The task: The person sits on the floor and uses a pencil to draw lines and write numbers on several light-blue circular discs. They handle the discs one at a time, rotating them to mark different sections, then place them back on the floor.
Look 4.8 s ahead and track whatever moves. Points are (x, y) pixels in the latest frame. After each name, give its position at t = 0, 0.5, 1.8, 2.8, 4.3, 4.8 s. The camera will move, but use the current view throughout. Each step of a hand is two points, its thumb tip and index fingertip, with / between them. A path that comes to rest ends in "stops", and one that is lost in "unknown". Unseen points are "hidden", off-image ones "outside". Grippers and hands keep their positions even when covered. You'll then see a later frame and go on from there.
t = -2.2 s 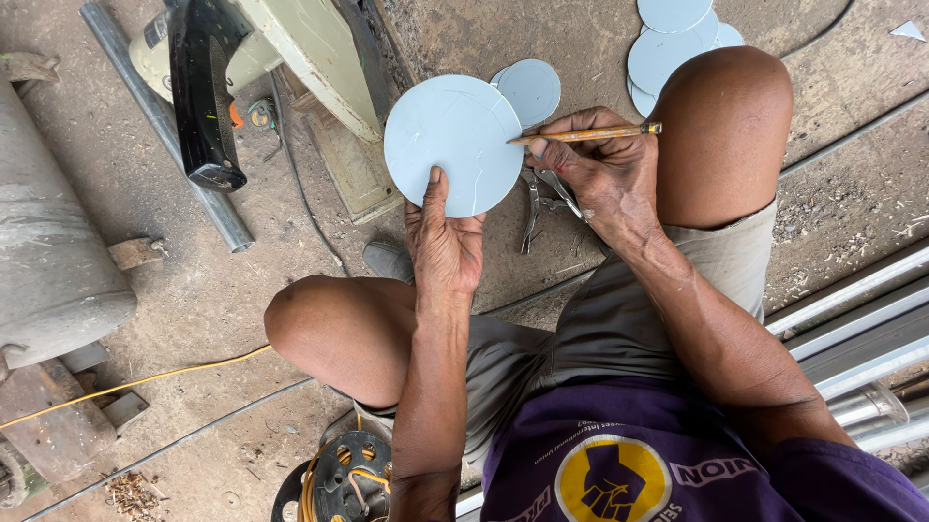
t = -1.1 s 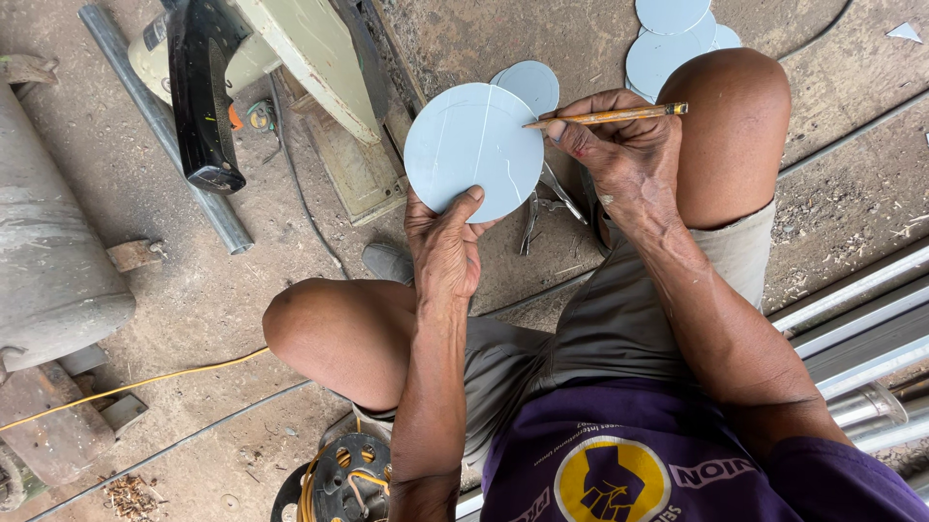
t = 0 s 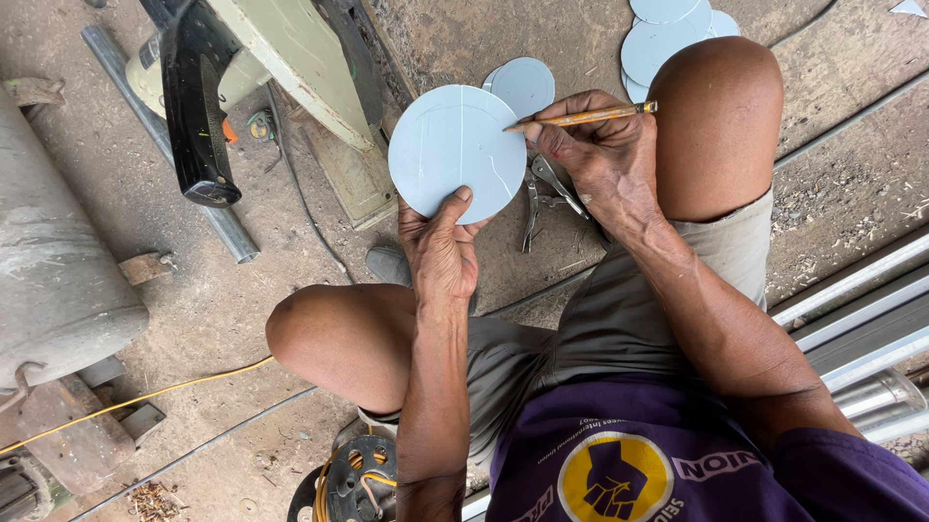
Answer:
yellow wooden pencil: (581, 117) (576, 125) (583, 137) (580, 126) stops

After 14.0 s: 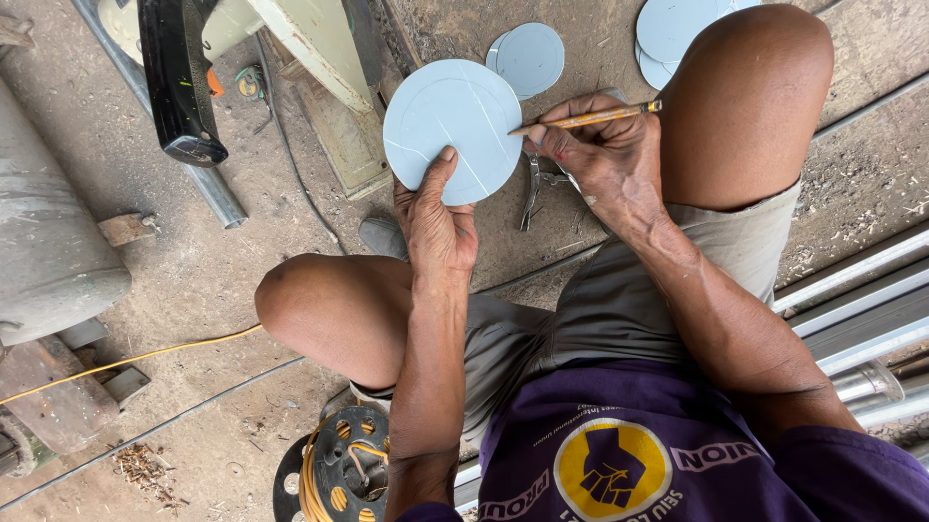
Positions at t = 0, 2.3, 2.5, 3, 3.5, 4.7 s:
yellow wooden pencil: (585, 119) hidden outside hidden hidden (645, 50)
light-blue circular disc: (453, 132) (504, 133) (505, 72) (543, 36) stops
light-blue circular disc: (675, 23) (675, 23) (675, 23) outside outside (502, 114)
left hand: (450, 157)/(424, 134) (527, 60)/(508, 46) outside outside outside (375, 127)/(387, 129)
right hand: (540, 134)/(545, 123) outside outside outside unknown

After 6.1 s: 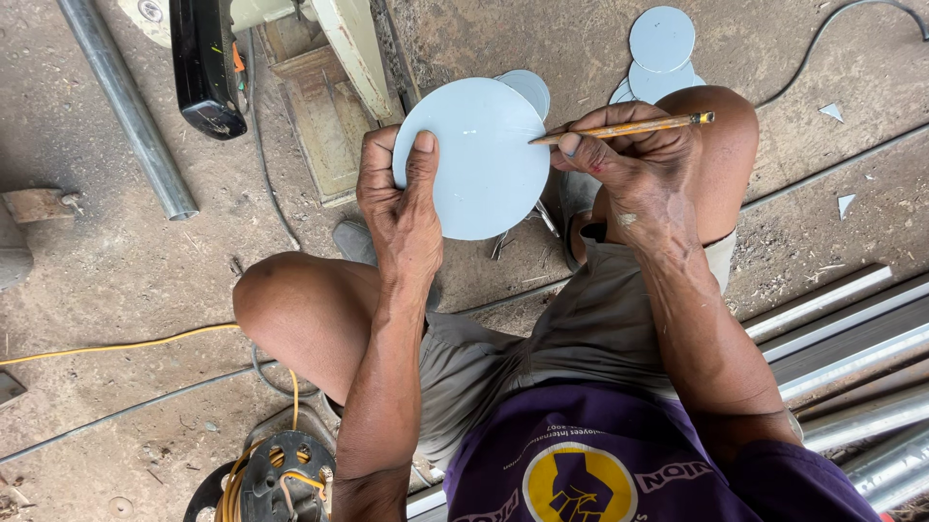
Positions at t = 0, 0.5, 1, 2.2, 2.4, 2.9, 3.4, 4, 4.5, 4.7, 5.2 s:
yellow wooden pencil: (621, 129) (617, 138) (609, 145) (600, 145) (588, 159) (612, 135) (608, 130) (608, 129) (600, 143) stops
light-blue circular disc: (472, 158) (465, 155) (457, 149) (449, 138) (442, 133) (457, 150) (457, 153) (458, 156) (449, 152) (449, 154) (442, 144)
left hand: (425, 143)/(427, 148) (417, 146)/(422, 149) (411, 143)/(417, 147) (411, 147)/(406, 153) (407, 147)/(402, 155) (438, 153)/(427, 146) (439, 154)/(424, 148) (442, 157)/(429, 151) (434, 154)/(422, 151) (434, 156)/(422, 152) (431, 153)/(416, 148)
right hand: (571, 142)/(577, 130) (565, 148)/(571, 139) (561, 151)/(564, 141) (553, 152)/(557, 144) (547, 162)/(552, 153) (563, 140)/(568, 130) (557, 137)/(563, 126) (558, 136)/(563, 127) (553, 149)/(558, 140) stops

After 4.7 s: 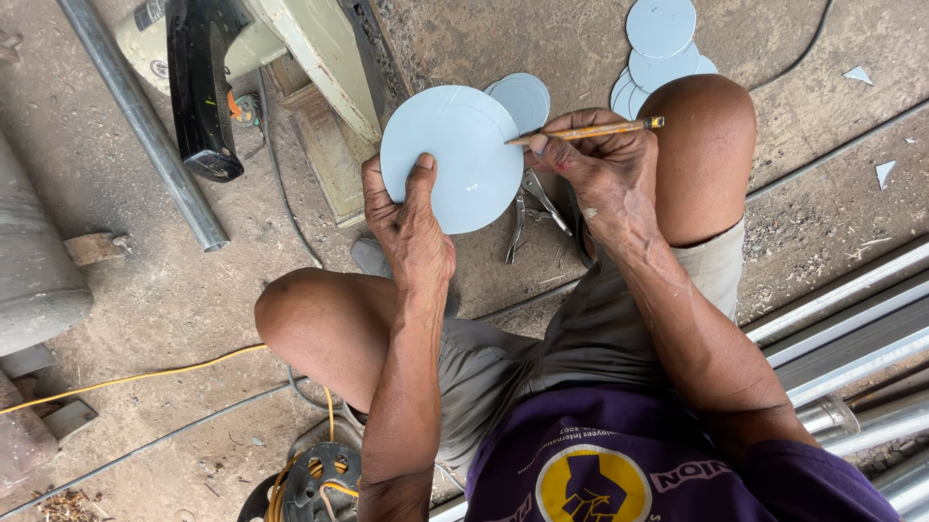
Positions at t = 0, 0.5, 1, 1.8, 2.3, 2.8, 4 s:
light-blue circular disc: (451, 160) (451, 149) (453, 148) (446, 139) (458, 145) (451, 142) (459, 149)
left hand: (424, 164)/(414, 161) (422, 162)/(408, 158) (425, 162)/(411, 160) (423, 159)/(406, 157) (436, 168)/(414, 160) (429, 164)/(409, 163) (442, 160)/(421, 140)

